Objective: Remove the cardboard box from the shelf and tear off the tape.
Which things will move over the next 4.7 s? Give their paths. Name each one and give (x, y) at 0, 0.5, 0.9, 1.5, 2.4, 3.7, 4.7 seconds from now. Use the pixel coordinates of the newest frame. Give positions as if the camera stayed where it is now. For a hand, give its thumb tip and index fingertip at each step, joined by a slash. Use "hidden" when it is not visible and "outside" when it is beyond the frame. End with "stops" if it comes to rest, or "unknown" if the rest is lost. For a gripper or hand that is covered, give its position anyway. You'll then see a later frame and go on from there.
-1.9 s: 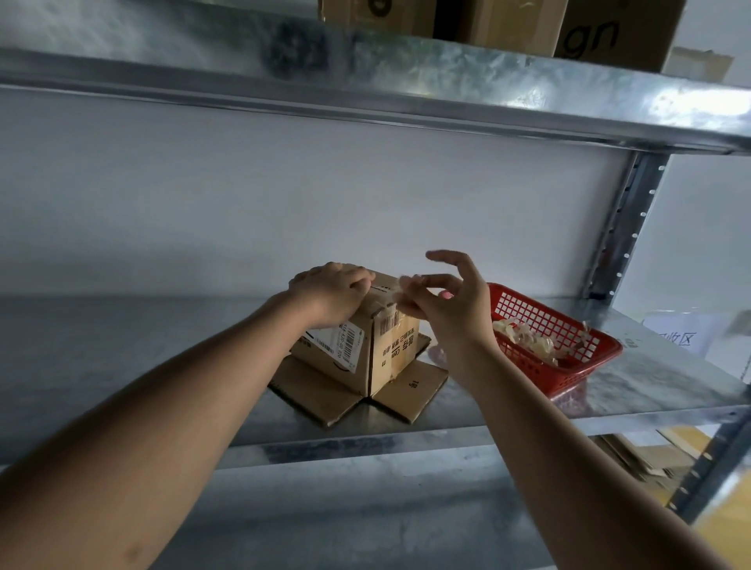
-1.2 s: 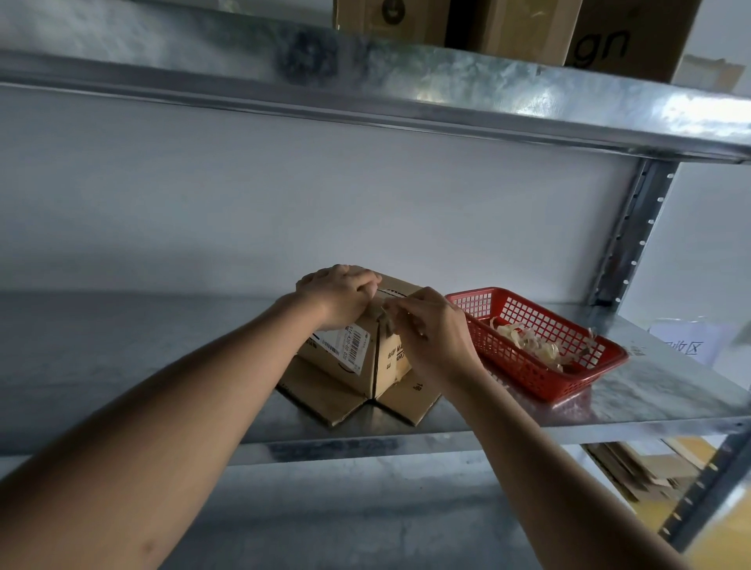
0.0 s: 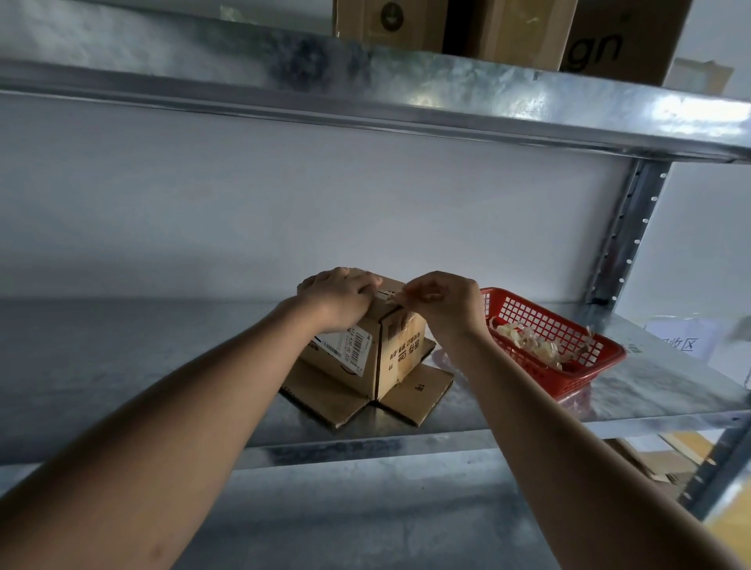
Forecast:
small printed cardboard box: (368, 344) (369, 344) (385, 339) (396, 333) (397, 332) (404, 338) (403, 341)
short strip of clear tape: (393, 297) (389, 288) (440, 271) (494, 305) (497, 326) hidden hidden
left hand: (371, 280)/(378, 280) (373, 276)/(380, 281) (391, 277)/(392, 277) (411, 274)/(403, 273) (407, 275)/(401, 275) (438, 315)/(414, 282) (445, 319)/(411, 279)
right hand: (397, 296)/(404, 288) (392, 282)/(403, 299) (445, 263)/(444, 261) (494, 314)/(491, 302) (490, 288)/(498, 296) (445, 314)/(444, 302) (447, 304)/(444, 302)

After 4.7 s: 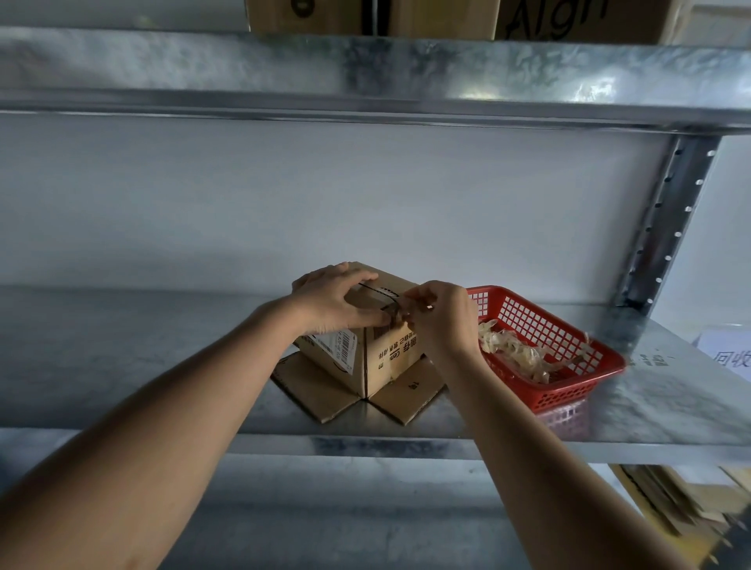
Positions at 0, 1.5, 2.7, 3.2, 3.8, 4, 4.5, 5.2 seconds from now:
small printed cardboard box: (358, 340) (358, 336) (359, 338) (360, 337) (360, 336) (359, 337) (360, 338) (341, 346)
long strip of clear tape: (386, 295) (386, 295) (386, 295) (386, 295) (395, 306) (398, 304) (377, 277) (359, 284)
left hand: (394, 318)/(378, 276) (391, 303)/(375, 272) (391, 300)/(375, 270) (391, 299)/(376, 271) (390, 301)/(375, 271) (393, 299)/(374, 271) (389, 307)/(365, 272) (351, 294)/(352, 291)
right hand: (410, 302)/(402, 300) (407, 308)/(408, 297) (404, 314)/(410, 307) (421, 329)/(406, 326) (400, 314)/(405, 317) (408, 306)/(409, 311) (390, 257)/(385, 259) (362, 277)/(379, 286)

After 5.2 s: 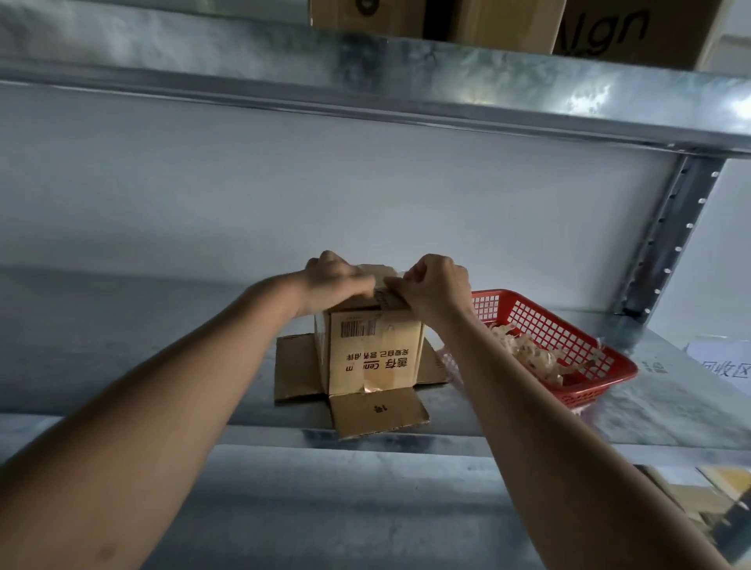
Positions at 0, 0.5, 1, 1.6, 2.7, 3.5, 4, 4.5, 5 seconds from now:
small printed cardboard box: (368, 343) (342, 340) (333, 338) (310, 335) (314, 336) (308, 338) (308, 335) (334, 338) (387, 333)
long strip of clear tape: (390, 282) (383, 274) (405, 275) (401, 297) (377, 302) (368, 299) (384, 304) (415, 290) (508, 309)
left hand: (384, 292)/(378, 289) (365, 310)/(338, 288) (346, 311)/(348, 300) (338, 275)/(344, 266) (348, 284)/(347, 279) (344, 287)/(344, 281) (351, 287)/(346, 280) (397, 334)/(383, 280) (450, 329)/(428, 274)
right hand: (390, 275)/(407, 285) (408, 265)/(413, 279) (437, 271)/(442, 275) (445, 264)/(439, 261) (390, 299)/(381, 301) (368, 302)/(368, 288) (402, 306)/(408, 315) (427, 288)/(427, 278) (518, 299)/(515, 288)

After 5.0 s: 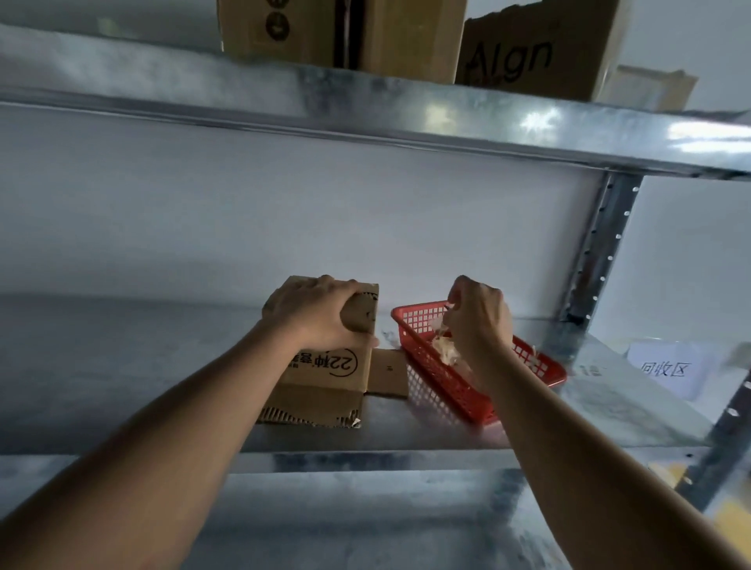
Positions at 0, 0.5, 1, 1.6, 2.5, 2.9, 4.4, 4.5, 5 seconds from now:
small printed cardboard box: (324, 348) (333, 346) (331, 346) (330, 347) (324, 354) (317, 350) (310, 351) (306, 353) (306, 329)
long strip of clear tape: (446, 320) (431, 333) (435, 336) (446, 334) hidden hidden hidden hidden hidden
left hand: (384, 342)/(367, 287) (392, 337)/(362, 289) (388, 336)/(361, 288) (387, 341)/(364, 287) (322, 365)/(342, 301) (339, 329)/(302, 252) (303, 312)/(316, 281) (305, 332)/(320, 287) (262, 261)/(279, 224)
right hand: (456, 310)/(453, 299) (429, 326)/(423, 321) (430, 322)/(435, 322) (448, 307)/(447, 313) (357, 314)/(364, 301) (370, 279)/(372, 273) (344, 288)/(343, 270) (331, 285)/(340, 264) (360, 282)/(362, 247)

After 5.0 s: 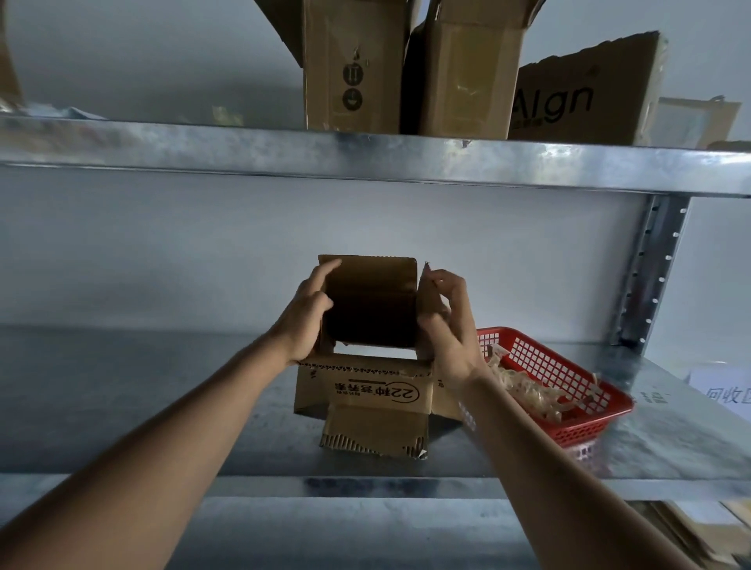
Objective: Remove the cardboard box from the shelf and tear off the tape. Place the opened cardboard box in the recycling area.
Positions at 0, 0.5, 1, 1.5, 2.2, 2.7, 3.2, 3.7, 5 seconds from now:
small printed cardboard box: (373, 358) (379, 359) (353, 343) (331, 368) (436, 516) outside outside outside outside
left hand: (333, 297)/(343, 262) (341, 332)/(288, 270) (321, 294)/(269, 271) (303, 337)/(297, 307) (416, 406)/(411, 350) outside outside outside outside/(732, 493)
right hand: (423, 314)/(423, 281) (468, 295)/(439, 280) (383, 345)/(409, 293) (387, 352)/(406, 313) (515, 480)/(547, 416) outside outside outside outside

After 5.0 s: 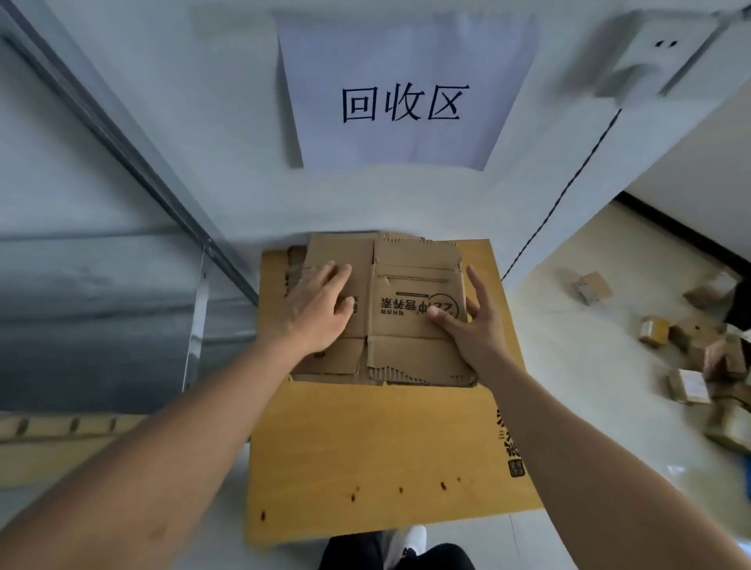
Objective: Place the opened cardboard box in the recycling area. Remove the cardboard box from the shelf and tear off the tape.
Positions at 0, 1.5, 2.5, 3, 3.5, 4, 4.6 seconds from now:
small printed cardboard box: (380, 309) (372, 286) (362, 322) (362, 322) hidden hidden hidden
left hand: (350, 296)/(345, 262) (365, 313)/(371, 267) (355, 449)/(307, 341) unknown
right hand: (430, 310)/(469, 267) (389, 324)/(375, 269) (403, 484)/(364, 361) unknown

